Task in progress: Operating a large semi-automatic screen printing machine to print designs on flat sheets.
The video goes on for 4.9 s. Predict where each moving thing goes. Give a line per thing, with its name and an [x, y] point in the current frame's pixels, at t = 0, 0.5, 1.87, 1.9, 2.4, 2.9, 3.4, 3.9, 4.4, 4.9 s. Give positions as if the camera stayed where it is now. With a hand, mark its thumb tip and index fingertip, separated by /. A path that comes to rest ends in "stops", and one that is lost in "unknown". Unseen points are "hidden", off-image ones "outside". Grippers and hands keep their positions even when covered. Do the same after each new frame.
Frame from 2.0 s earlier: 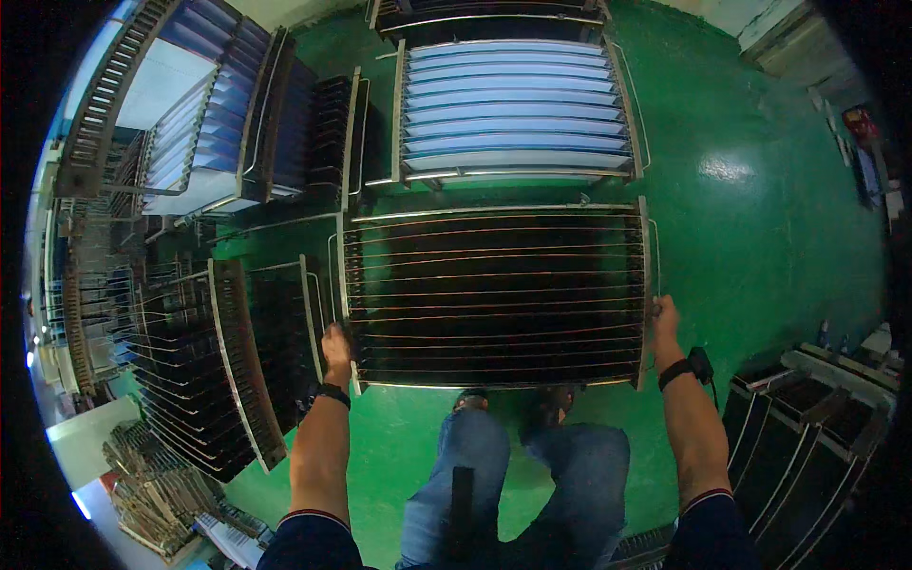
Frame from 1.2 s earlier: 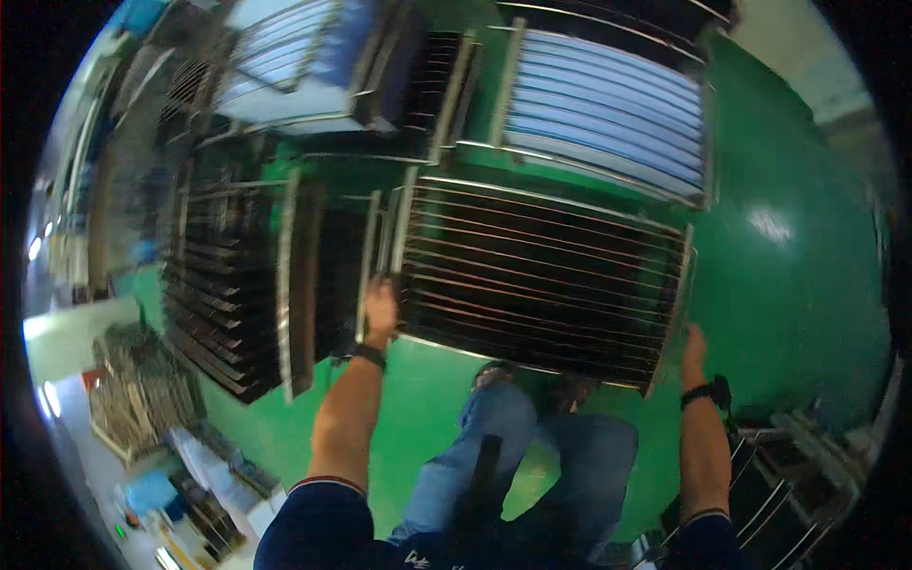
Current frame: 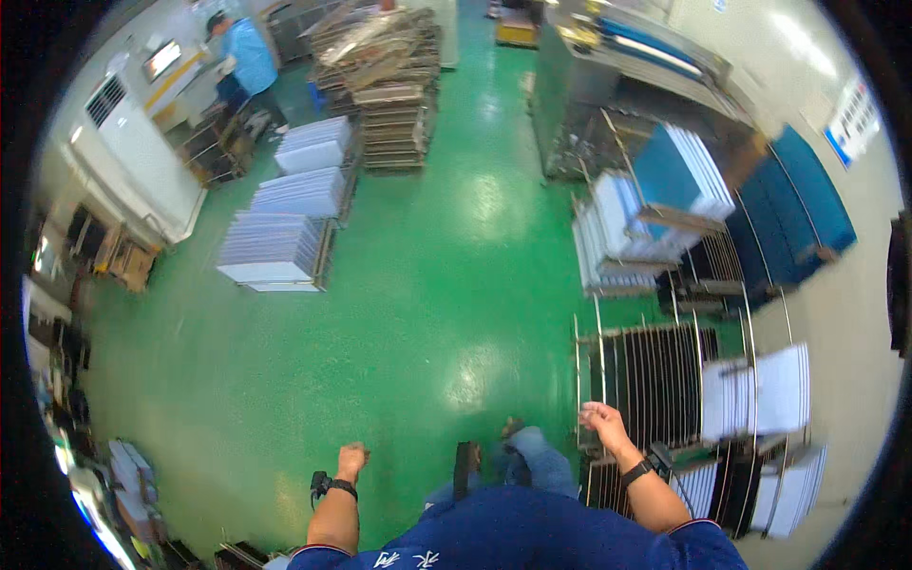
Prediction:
slotted metal rack frame with handles: [373, 43] [373, 43] [373, 43] [487, 338] [479, 401] [279, 332] [480, 305] [529, 341] [520, 348] [502, 392]
left hand: [370, 451]/[369, 453] [380, 506]/[383, 510] [332, 320]/[347, 329] [341, 327]/[355, 337] [339, 387]/[338, 396] [170, 520]/[185, 499] [337, 412]/[350, 411] [447, 418]/[456, 419] [466, 430]/[472, 427] [444, 464]/[450, 462]
right hand: [588, 412]/[584, 405] [585, 428]/[581, 421] [635, 286]/[636, 281] [636, 296]/[639, 292] [587, 367]/[600, 374] [478, 251]/[467, 259] [663, 287]/[653, 301] [641, 365]/[629, 366] [595, 375]/[587, 370] [579, 413]/[577, 405]

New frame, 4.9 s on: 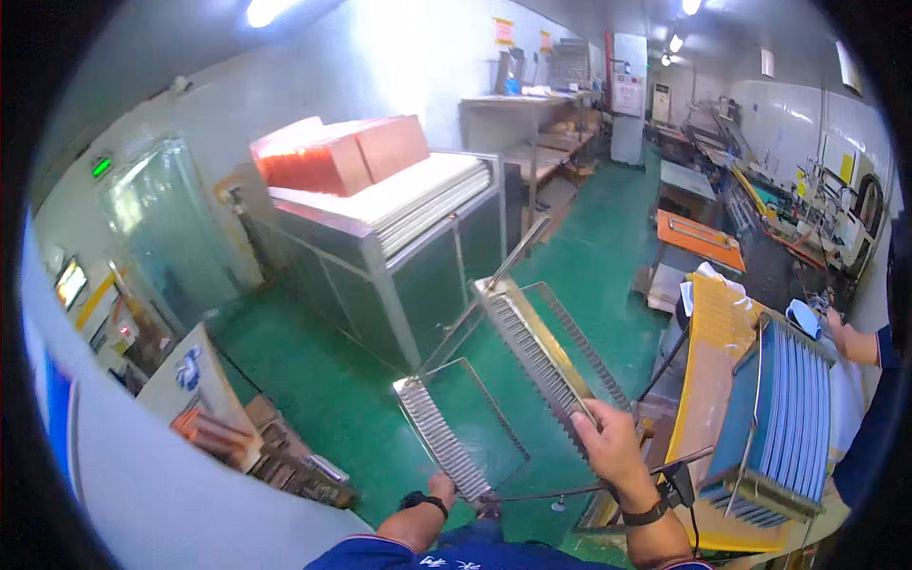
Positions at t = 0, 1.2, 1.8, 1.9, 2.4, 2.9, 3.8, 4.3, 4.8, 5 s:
slotted metal rack frame with handles: [506, 392] [481, 364] [423, 242] [418, 215] [424, 130] [420, 93] [433, 67] [440, 57] [441, 52] [435, 50]
left hand: [449, 463]/[454, 461] [369, 429]/[381, 441] [321, 305]/[333, 309] [319, 269]/[330, 274] [346, 151]/[350, 155] [365, 113]/[367, 114] [399, 75]/[401, 77] [413, 79]/[415, 79] [421, 72]/[425, 73] [421, 70]/[424, 71]
right hand: [579, 413]/[577, 406] [619, 340]/[614, 352] [518, 176]/[518, 192] [496, 153]/[496, 168] [486, 91]/[483, 98] [466, 64]/[466, 70] [453, 49]/[454, 52] [451, 36]/[451, 39] [447, 30]/[449, 31] [438, 26]/[440, 27]

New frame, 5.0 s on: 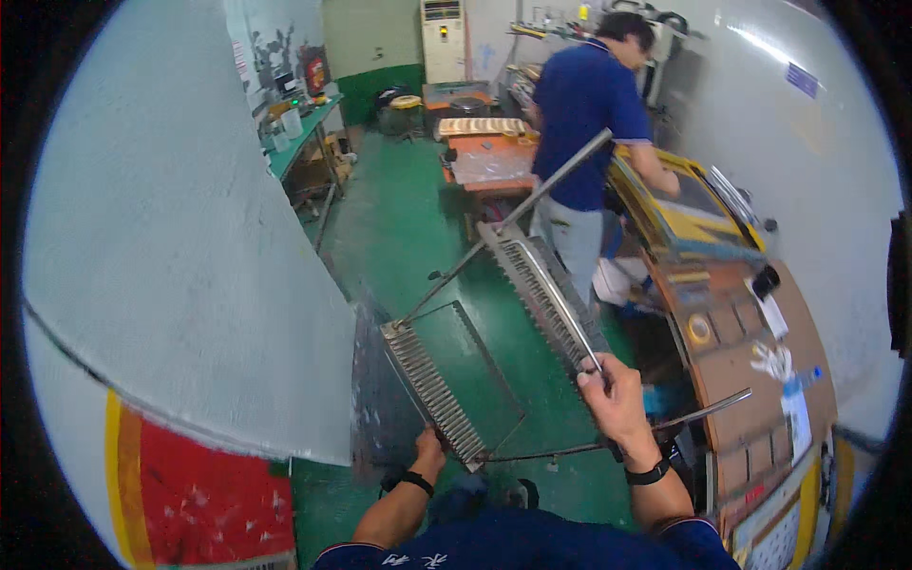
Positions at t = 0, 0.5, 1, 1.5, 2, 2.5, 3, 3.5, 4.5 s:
slotted metal rack frame with handles: [499, 363] [415, 184] [382, 118] [373, 90] [385, 73] [410, 66] [443, 68] [451, 74] [450, 75]
left hand: [428, 424]/[439, 424] [399, 296]/[406, 293] [331, 219]/[338, 221] [332, 143]/[335, 145] [342, 110]/[343, 112] [374, 94]/[374, 95] [409, 87]/[410, 88] [414, 95]/[416, 97] [439, 92]/[439, 94]
right hand: [581, 377]/[588, 368] [461, 161]/[465, 164] [426, 109]/[427, 115] [429, 87]/[429, 91] [426, 80]/[427, 84] [447, 70]/[449, 75] [476, 77]/[478, 81] [481, 85]/[486, 86] [425, 127]/[423, 126]

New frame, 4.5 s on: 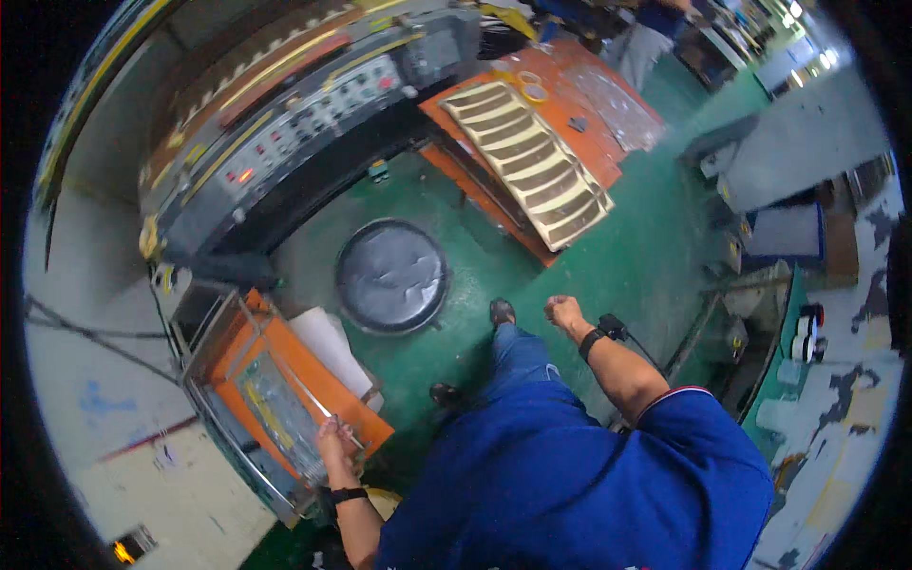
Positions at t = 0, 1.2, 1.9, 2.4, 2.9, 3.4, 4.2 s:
copper sheet with cream curved pattern: [527, 162] [527, 152] [527, 148] [531, 152] [545, 124] [462, 137] [174, 478]
left hand: [330, 419]/[334, 418] [448, 105]/[441, 103] [448, 114]/[441, 107] [441, 118]/[435, 119] [419, 133]/[413, 134] [324, 294]/[316, 302] [284, 538]/[289, 538]
right hand: [548, 301]/[548, 309] [565, 250]/[570, 257] [566, 243]/[571, 249] [588, 245]/[584, 256] [632, 185]/[640, 185] [585, 112]/[585, 106] [142, 312]/[109, 293]

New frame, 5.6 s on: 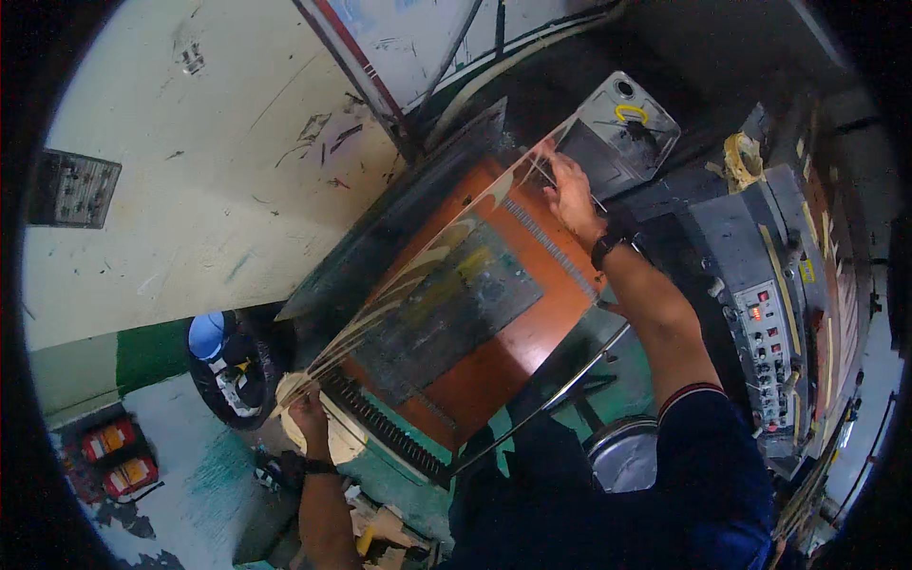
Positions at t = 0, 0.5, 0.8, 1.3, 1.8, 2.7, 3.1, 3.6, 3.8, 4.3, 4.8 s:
slotted metal rack frame with handles: [463, 316] [463, 316] [463, 316] [463, 316] [463, 316] [463, 316] [463, 316] [460, 340] [465, 337] [460, 335] [446, 348]
copper sheet with cream curved pattern: [435, 254] [416, 247] [410, 243] [433, 258] [416, 253] [373, 319] [384, 303] [397, 297] stops
left hand: [314, 387]/[314, 386] [311, 389]/[309, 389] [309, 389]/[305, 387] [310, 391]/[308, 389] [308, 391]/[305, 389] [301, 410]/[266, 405] [346, 411]/[311, 398] [379, 418]/[348, 421] [380, 418]/[345, 416] [387, 431]/[352, 429] [385, 425]/[348, 426]
right hand: [554, 186]/[552, 151] [551, 184]/[536, 148] [554, 185]/[536, 145] [558, 185]/[539, 152] [554, 186]/[538, 153] [517, 200]/[488, 161] [479, 223]/[459, 199] [478, 187]/[483, 175] [490, 191]/[492, 179] [491, 201]/[496, 185] [497, 185]/[498, 178]

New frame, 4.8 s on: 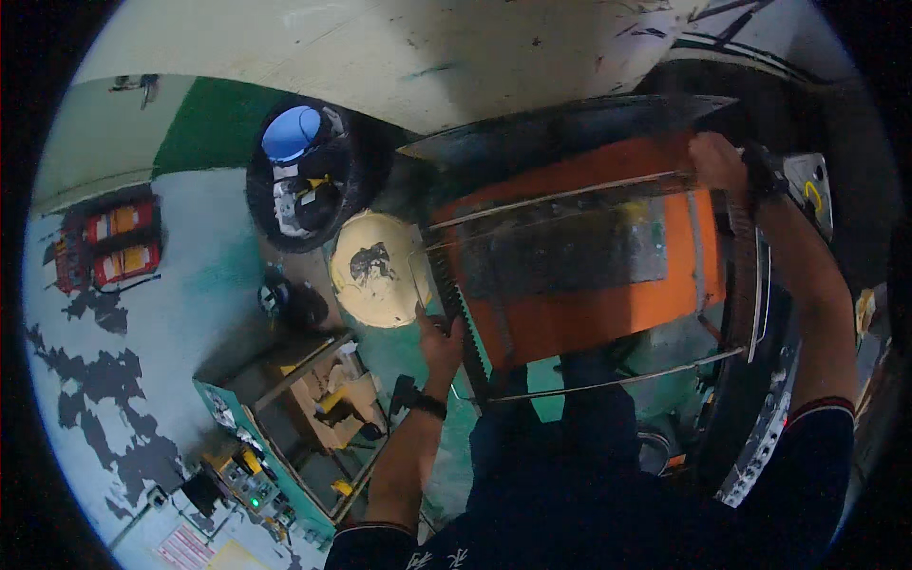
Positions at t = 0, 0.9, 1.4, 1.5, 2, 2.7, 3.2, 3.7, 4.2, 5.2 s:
slotted metal rack frame with handles: [587, 282] [657, 299] [672, 308] [674, 314] [666, 444] [666, 444] [666, 444] [666, 444] [666, 444] [701, 411]
copper sheet with cream curved pattern: [556, 207] [607, 204] [631, 175] [643, 173] [655, 392] [639, 427] [669, 394] [665, 348] [666, 356] [624, 357]
left hand: [458, 321]/[416, 304] [582, 209]/[586, 195] [617, 175]/[600, 170] [624, 178]/[607, 173] [653, 431]/[648, 429] [637, 466]/[634, 462] [635, 449]/[629, 445] [645, 429]/[642, 427] [641, 427]/[638, 433] [571, 401]/[573, 383]
right hand: [688, 161]/[690, 156] [733, 317]/[737, 317] [734, 310]/[739, 306] [734, 311]/[740, 305] [725, 379]/[739, 367] [709, 388]/[724, 373] [725, 371]/[749, 353] [732, 335]/[751, 314] [732, 333]/[751, 316] [682, 350]/[693, 346]

